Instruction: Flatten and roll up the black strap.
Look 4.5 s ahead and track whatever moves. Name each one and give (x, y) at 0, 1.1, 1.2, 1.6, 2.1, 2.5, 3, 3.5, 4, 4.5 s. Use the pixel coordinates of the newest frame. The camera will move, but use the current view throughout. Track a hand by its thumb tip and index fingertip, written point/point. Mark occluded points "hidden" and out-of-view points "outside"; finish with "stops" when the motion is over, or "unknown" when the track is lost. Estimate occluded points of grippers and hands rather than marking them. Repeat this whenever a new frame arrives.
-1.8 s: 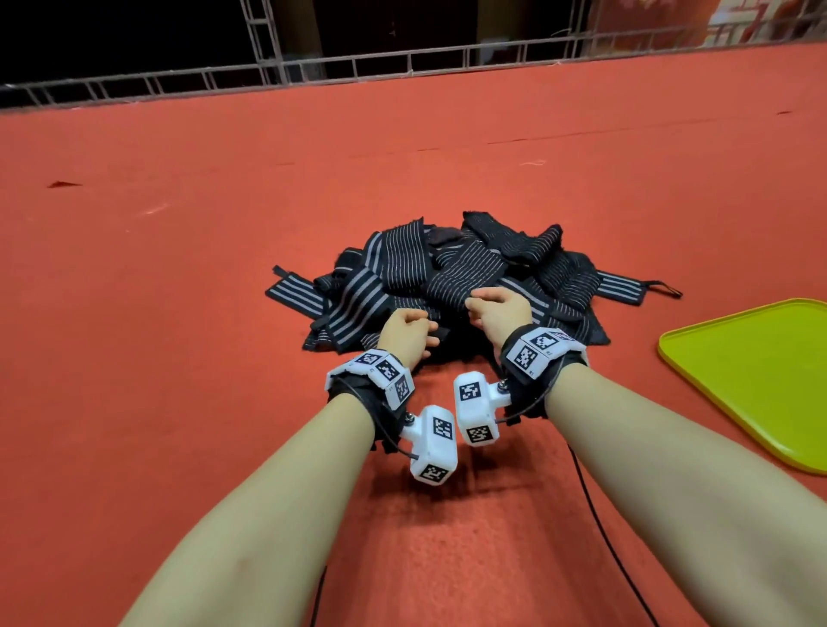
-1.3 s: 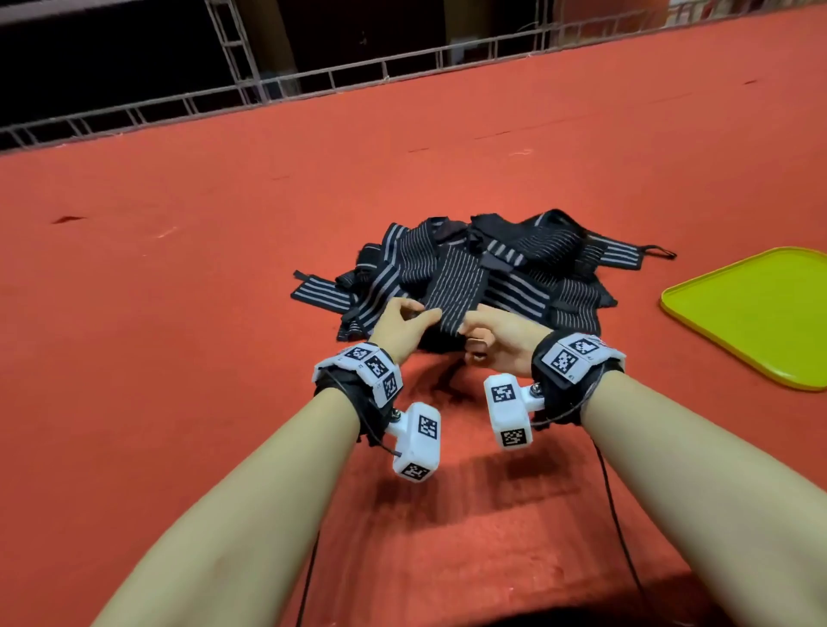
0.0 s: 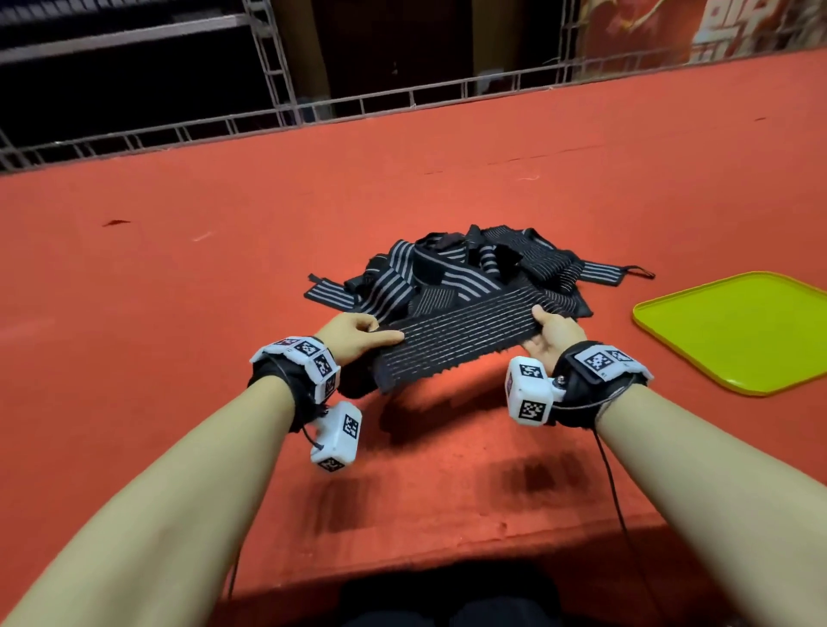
black strap with thin stripes: (457, 336) (426, 434) (426, 437) (442, 442) (437, 442) (442, 438) (438, 443) (419, 465) stops
black striped strap with velcro patch: hidden (403, 363) (403, 364) (404, 363) (404, 363) (404, 363) (398, 367) (351, 386) (332, 368) (397, 356)
left hand: (404, 333)/(364, 336) (361, 417)/(363, 417) (368, 422)/(361, 416) (356, 431)/(354, 412) (334, 416)/(334, 411) (331, 418)/(327, 412) (327, 420)/(318, 428) (287, 381)/(290, 374) (325, 334)/(330, 336) (288, 327)/(288, 331)
right hand: (530, 311)/(526, 308) (552, 383)/(562, 373) (555, 391)/(559, 379) (551, 377)/(572, 383) (559, 387)/(563, 382) (575, 395)/(586, 391) (503, 384)/(499, 375) (446, 389)/(443, 378) (326, 409)/(335, 350) (442, 337)/(462, 338)

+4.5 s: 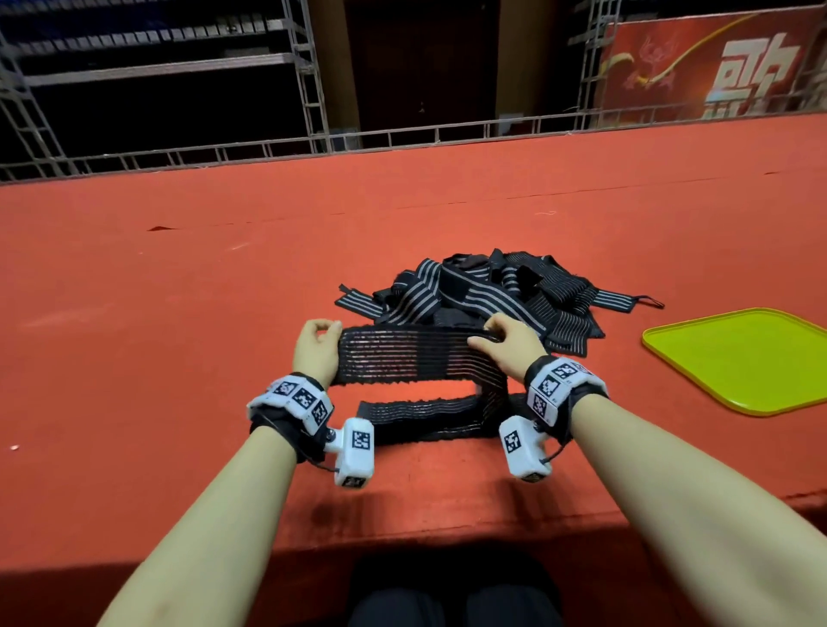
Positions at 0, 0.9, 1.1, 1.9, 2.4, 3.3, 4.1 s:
black striped strap with velcro patch: (426, 354) (465, 409) (468, 413) (477, 375) (476, 411) (474, 414) (470, 415)
left hand: (336, 319)/(335, 323) (360, 381)/(360, 394) (355, 397)/(363, 405) (357, 374)/(359, 373) (362, 417)/(355, 413) (356, 421)/(358, 430) (359, 421)/(352, 433)
right hand: (468, 339)/(487, 341) (550, 410)/(565, 405) (564, 407)/(574, 404) (600, 354)/(603, 356) (591, 393)/(602, 391) (594, 396)/(595, 397) (590, 401)/(593, 396)

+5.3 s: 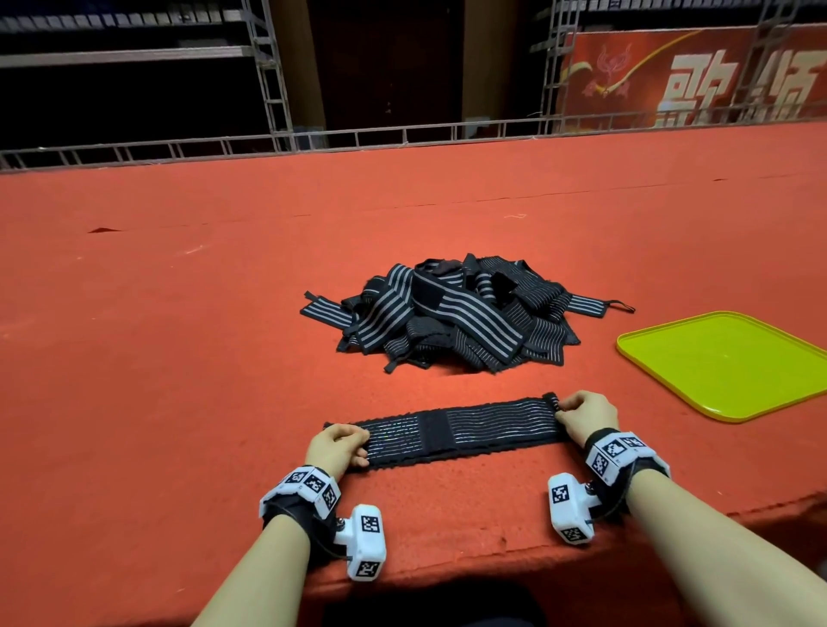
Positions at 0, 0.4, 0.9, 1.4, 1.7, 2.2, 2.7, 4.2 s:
black striped strap with velcro patch: (452, 430) (451, 429) (450, 430) (450, 430) (451, 432) (450, 433) (447, 432) (434, 434)
left hand: (364, 435)/(365, 437) (365, 435)/(365, 437) (366, 435)/(366, 437) (366, 435)/(365, 437) (366, 436)/(365, 436) (368, 435)/(362, 433) (367, 435)/(362, 434) (345, 436)/(324, 427)
right hand: (561, 417)/(557, 410) (552, 410)/(543, 410) (552, 410)/(551, 406) (546, 414)/(552, 411) (555, 412)/(564, 408) (547, 410)/(547, 408) (537, 417)/(552, 415) (524, 419)/(537, 418)

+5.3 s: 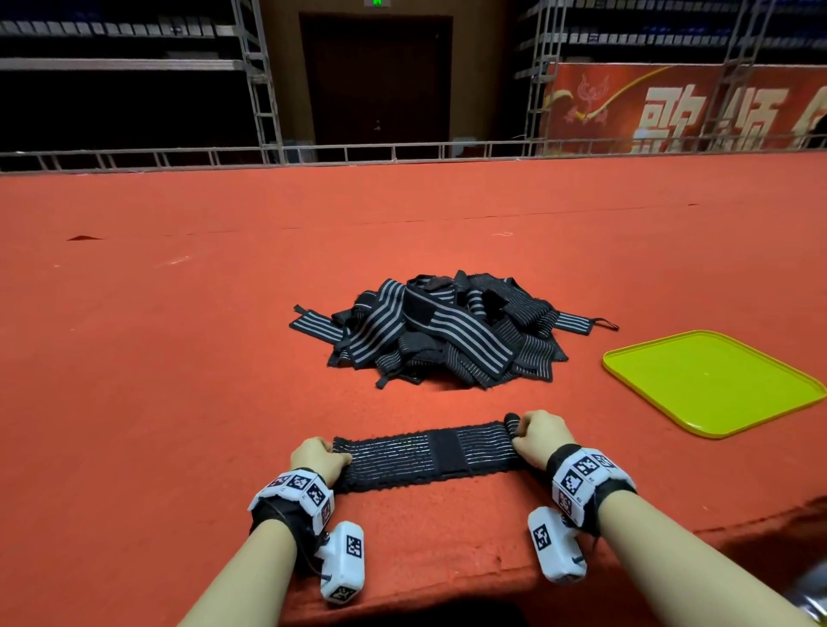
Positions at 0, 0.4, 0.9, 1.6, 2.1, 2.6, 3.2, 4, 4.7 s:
black striped strap with velcro patch: (429, 455) (422, 457) (422, 456) (414, 457) (409, 458) (402, 459) (391, 461) stops
left hand: (347, 455)/(334, 457) (345, 457)/(331, 461) (345, 457)/(330, 461) (340, 458)/(328, 462) (340, 458)/(328, 459) (335, 457)/(322, 453) (329, 463)/(318, 456) (324, 449)/(318, 464) (336, 457)/(321, 463)
right hand: (521, 438)/(517, 438) (514, 437)/(509, 438) (505, 436)/(519, 435) (490, 432)/(507, 439) (483, 440)/(489, 436) (472, 434)/(483, 445) (450, 437)/(461, 450) (446, 450)/(460, 443) (443, 449)/(456, 445)

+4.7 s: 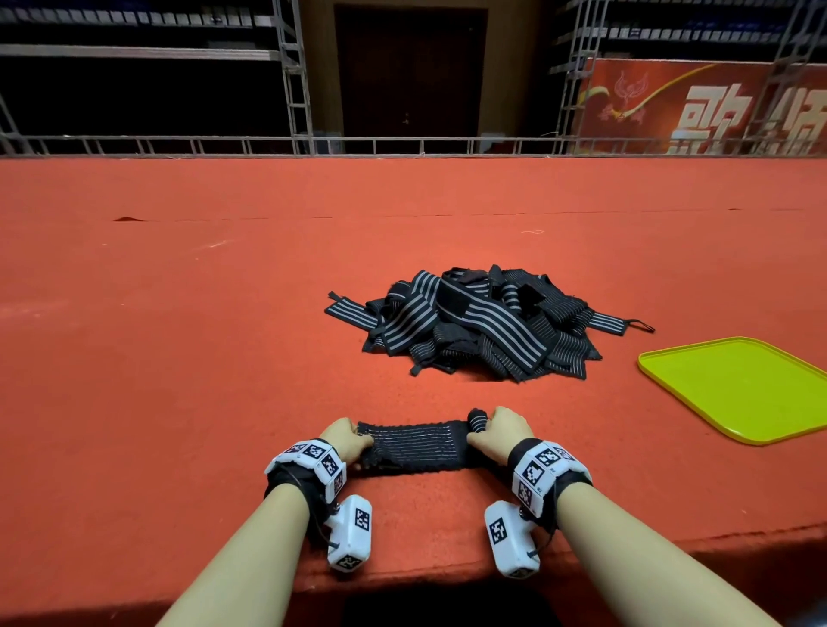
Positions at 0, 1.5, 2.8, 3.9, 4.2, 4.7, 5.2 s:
black striped strap with velcro patch: (421, 446) (412, 446) (404, 450) (414, 452) (415, 449) (407, 456) (386, 450)
left hand: (371, 438)/(358, 442) (367, 446)/(357, 442) (365, 455)/(364, 425) (413, 428)/(402, 447) (400, 439)/(406, 443) (405, 423)/(390, 436) (362, 447)/(366, 448)
right hand: (477, 437)/(490, 434) (460, 432)/(468, 422) (436, 444)/(448, 428) (410, 430)/(423, 441) (414, 435)/(432, 439) (401, 428)/(406, 428) (384, 432)/(383, 426)

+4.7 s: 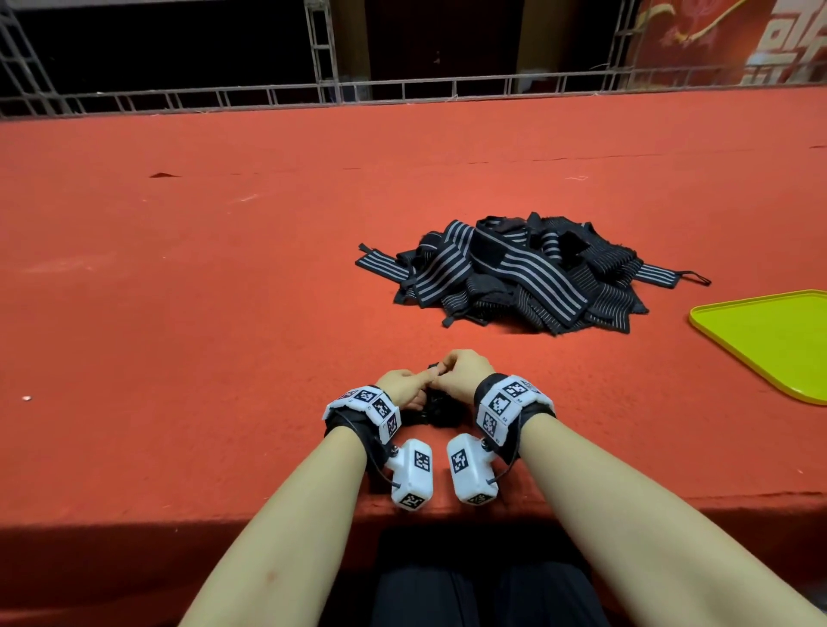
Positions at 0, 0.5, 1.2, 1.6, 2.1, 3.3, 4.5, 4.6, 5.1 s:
black striped strap with velcro patch: (441, 403) (419, 397) (404, 396) (392, 388) (389, 393) (358, 388) (745, 367) (774, 368) (792, 374)
left hand: (439, 372)/(423, 384) (396, 394)/(400, 395) (394, 405)/(394, 359) (400, 429)/(389, 360) (396, 431)/(382, 367) (375, 418)/(356, 365) (755, 412)/(750, 326) (777, 408)/(755, 322) (786, 362)/(790, 341)
right hand: (435, 377)/(439, 377) (418, 380)/(417, 374) (395, 389)/(408, 366) (377, 394)/(391, 363) (383, 389)/(391, 376) (369, 388)/(367, 394) (723, 364)/(728, 358) (756, 373)/(768, 359) (770, 384)/(794, 373)

